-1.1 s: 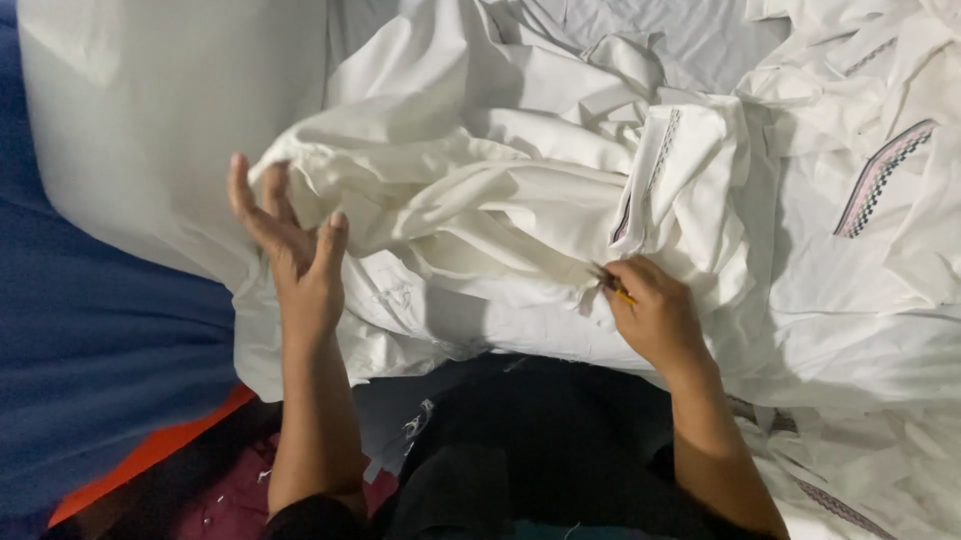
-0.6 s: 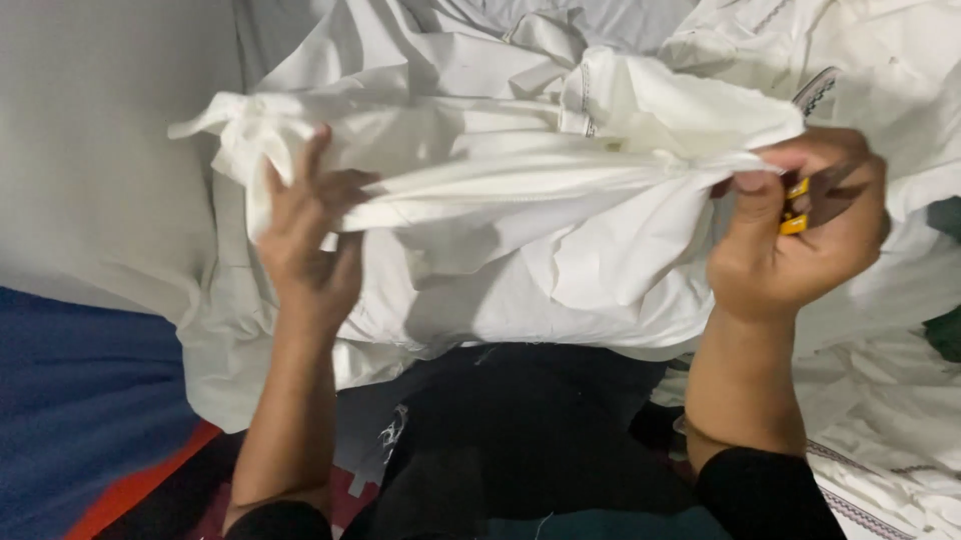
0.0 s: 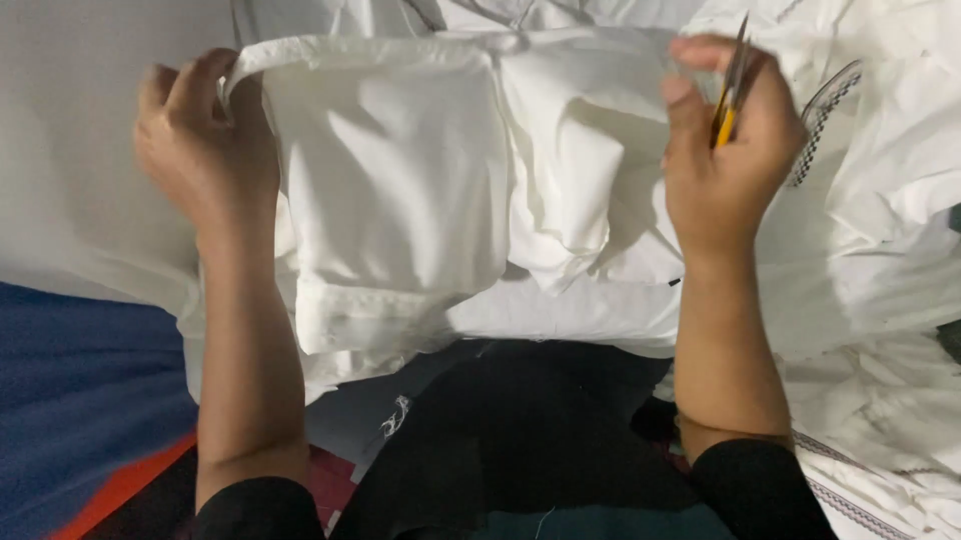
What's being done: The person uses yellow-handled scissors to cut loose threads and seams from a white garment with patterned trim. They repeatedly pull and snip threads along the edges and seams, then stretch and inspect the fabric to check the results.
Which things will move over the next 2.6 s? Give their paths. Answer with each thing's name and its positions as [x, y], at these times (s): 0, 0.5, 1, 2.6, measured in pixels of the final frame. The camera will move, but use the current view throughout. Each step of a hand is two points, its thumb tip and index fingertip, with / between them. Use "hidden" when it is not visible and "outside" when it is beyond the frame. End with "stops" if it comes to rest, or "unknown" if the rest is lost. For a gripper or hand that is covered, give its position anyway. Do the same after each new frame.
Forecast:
yellow-handled scissors: [730, 93] [626, 250] [723, 136] [862, 12]
white garment with patterned trim: [480, 158] [461, 176] [481, 117] [457, 109]
left hand: [244, 79]/[235, 64] [376, 288]/[350, 192] unknown
right hand: [680, 78]/[683, 72] [594, 257]/[600, 241] [686, 125]/[727, 50] [772, 29]/outside

